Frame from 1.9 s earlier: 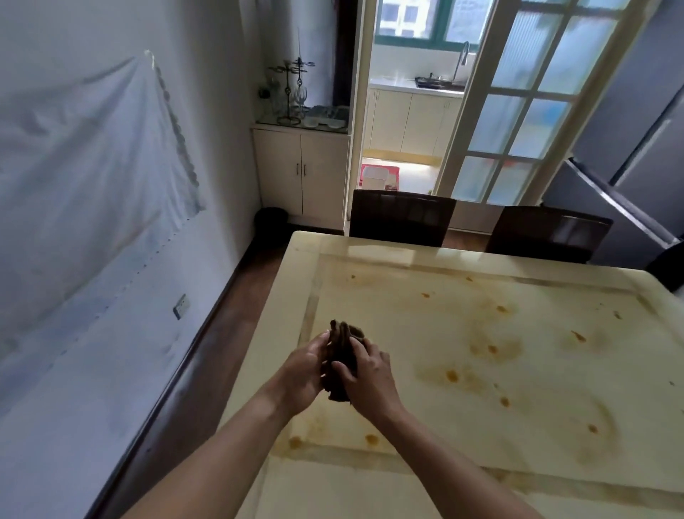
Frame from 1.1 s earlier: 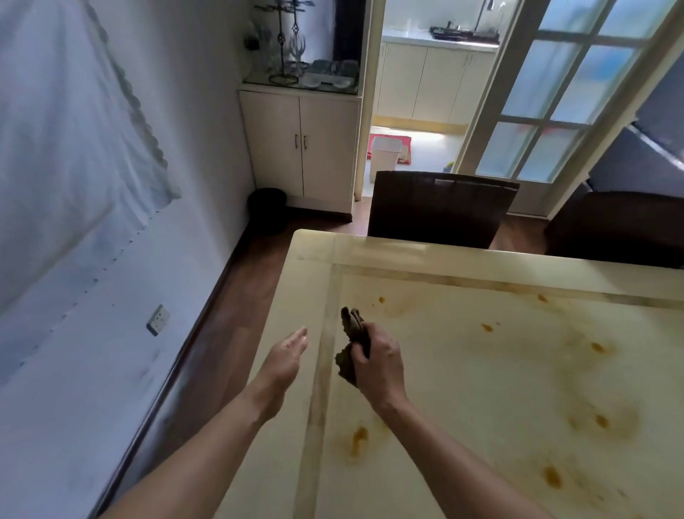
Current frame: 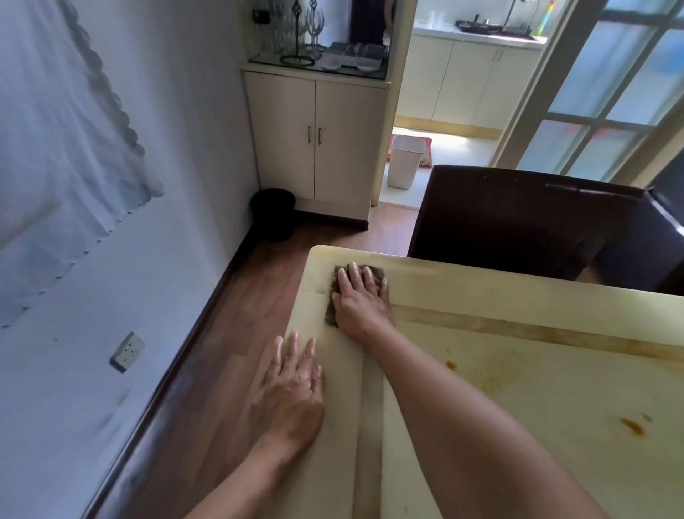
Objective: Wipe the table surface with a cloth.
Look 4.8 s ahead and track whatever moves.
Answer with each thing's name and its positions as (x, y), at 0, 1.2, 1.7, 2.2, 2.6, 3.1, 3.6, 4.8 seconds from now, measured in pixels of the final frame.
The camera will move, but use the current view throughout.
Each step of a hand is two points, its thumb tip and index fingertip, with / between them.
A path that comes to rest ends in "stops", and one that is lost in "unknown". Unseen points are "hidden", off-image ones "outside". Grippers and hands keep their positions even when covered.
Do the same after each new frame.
dark brown cleaning cloth: (355, 292) (379, 291) (381, 332) (389, 354) (298, 439) (443, 428) outside outside
left hand: (316, 365)/(310, 325) (309, 358)/(298, 320) (306, 355)/(294, 325) (306, 355)/(290, 325) (275, 435)/(255, 400) (292, 465)/(261, 418) outside outside
right hand: (337, 289)/(343, 266) (358, 291)/(366, 265) (361, 332)/(367, 299) (365, 355)/(374, 320) (275, 483)/(270, 405) (416, 431)/(425, 384) outside/(273, 486) outside

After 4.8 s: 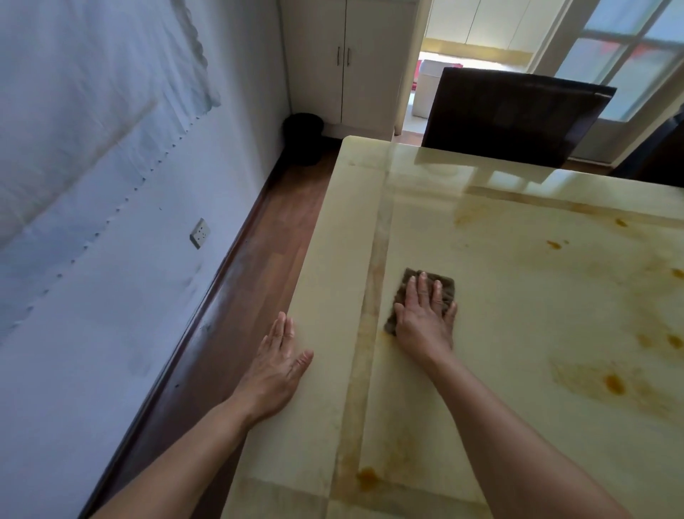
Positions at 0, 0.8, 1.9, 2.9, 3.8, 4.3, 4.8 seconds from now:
dark brown cleaning cloth: (422, 301) (427, 348) (411, 478) outside (463, 513) (506, 486) (506, 408)
left hand: (310, 349)/(290, 313) (295, 390)/(268, 354) (269, 445)/(264, 398) (365, 470)/(356, 415) (388, 445)/(393, 395) (384, 438)/(387, 391) (393, 455)/(383, 389)
right hand: (399, 303)/(413, 276) (408, 353)/(416, 318) (392, 492)/(404, 431) outside outside/(441, 467) (493, 499)/(483, 440) (501, 422)/(492, 373)

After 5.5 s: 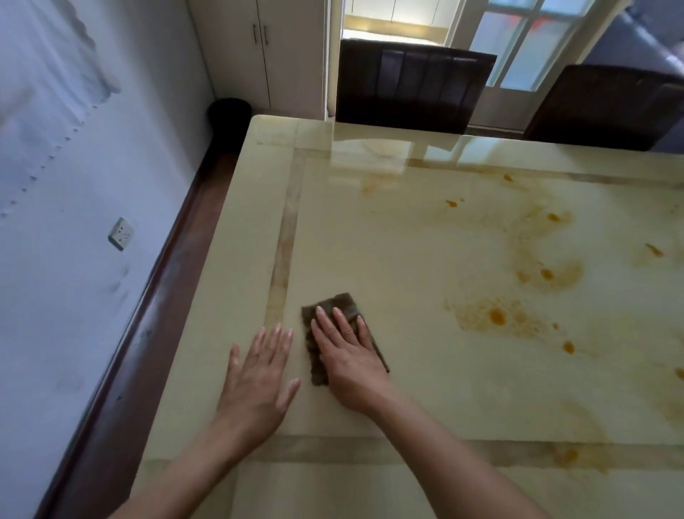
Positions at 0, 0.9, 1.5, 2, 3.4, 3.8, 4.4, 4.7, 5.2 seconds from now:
dark brown cleaning cloth: (340, 336) (368, 266) (404, 217) (398, 218) (374, 170) (399, 144) (362, 139) (392, 134) (489, 155)
left hand: (296, 381)/(283, 335) (314, 301)/(305, 240) (344, 256)/(329, 198) (342, 252)/(323, 200) (361, 216)/(344, 170) stops
right hand: (326, 347)/(314, 311) (353, 270)/(359, 243) (391, 220)/(394, 201) (387, 221)/(387, 199) (365, 173)/(363, 154) (390, 146)/(389, 132) (351, 141)/(349, 125) (384, 137)/(384, 121) (476, 155)/(484, 145)

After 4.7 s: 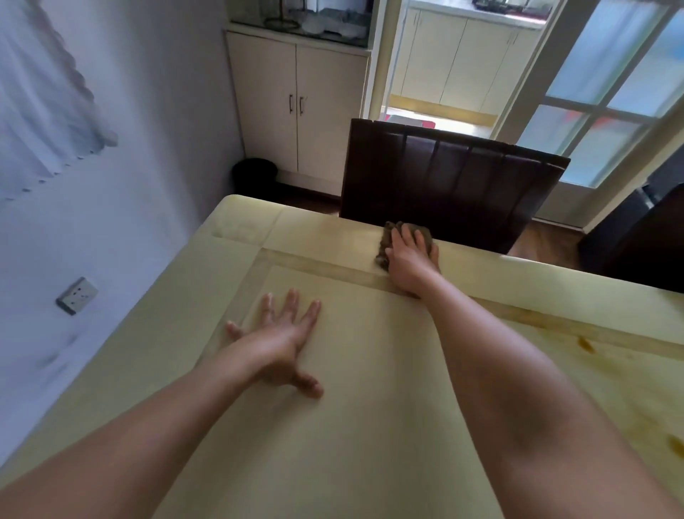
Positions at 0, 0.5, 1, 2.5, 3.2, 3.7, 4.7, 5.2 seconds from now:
dark brown cleaning cloth: (405, 245) (552, 296) (423, 360) outside outside outside hidden hidden
left hand: (321, 392)/(316, 299) (322, 390)/(316, 298) (338, 399)/(336, 301) outside/(380, 498) outside outside outside outside
right hand: (393, 248)/(396, 225) (531, 294)/(543, 278) (405, 367)/(410, 327) outside/(600, 512) outside outside unknown

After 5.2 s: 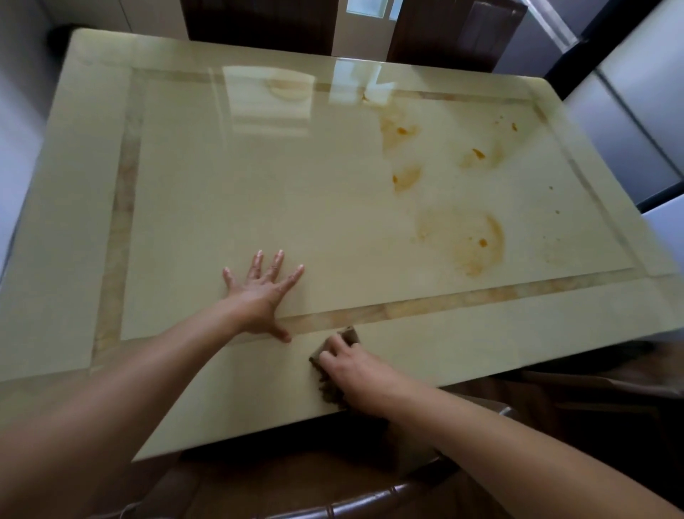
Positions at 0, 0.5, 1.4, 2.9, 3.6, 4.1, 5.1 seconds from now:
dark brown cleaning cloth: (336, 364) (466, 346) (455, 272) (436, 210) (448, 182) (446, 179) (428, 135)
left hand: (290, 339)/(301, 264) (355, 343)/(361, 270) (376, 328)/(367, 256) (377, 251)/(361, 191) (376, 250)/(354, 191) (375, 251)/(354, 191) (366, 171)/(343, 123)
right hand: (345, 382)/(328, 361) (476, 341)/(454, 328) (459, 291)/(443, 260) (433, 223)/(424, 200) (443, 194)/(440, 172) (439, 191)/(438, 169) (426, 145)/(420, 125)

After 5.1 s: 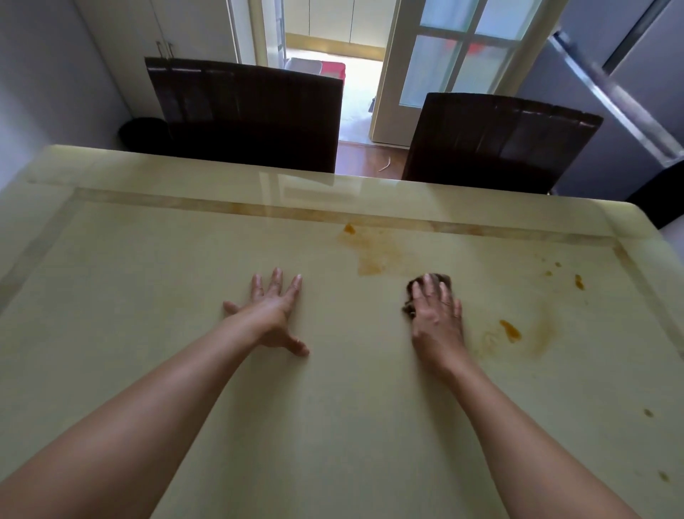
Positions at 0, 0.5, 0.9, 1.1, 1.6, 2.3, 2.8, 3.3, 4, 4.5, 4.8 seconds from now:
dark brown cleaning cloth: (427, 294) (326, 265) (410, 260) (409, 259) (347, 247) (412, 213) (338, 188) (447, 194) (373, 256) (469, 273) (401, 318)
left hand: (310, 352)/(297, 272) (308, 353)/(299, 273) (308, 353)/(297, 273) (317, 320)/(303, 244) (322, 308)/(307, 240) (321, 309)/(307, 239) (322, 308)/(311, 238) (321, 308)/(311, 238) (324, 309)/(321, 237) (358, 368)/(354, 288) (360, 369)/(355, 289)
right hand: (421, 310)/(417, 277) (324, 286)/(311, 252) (406, 277)/(402, 244) (405, 276)/(402, 243) (348, 269)/(335, 234) (406, 228)/(407, 202) (338, 202)/(324, 181) (443, 213)/(438, 185) (376, 280)/(360, 244) (467, 293)/(460, 259) (400, 349)/(390, 301)

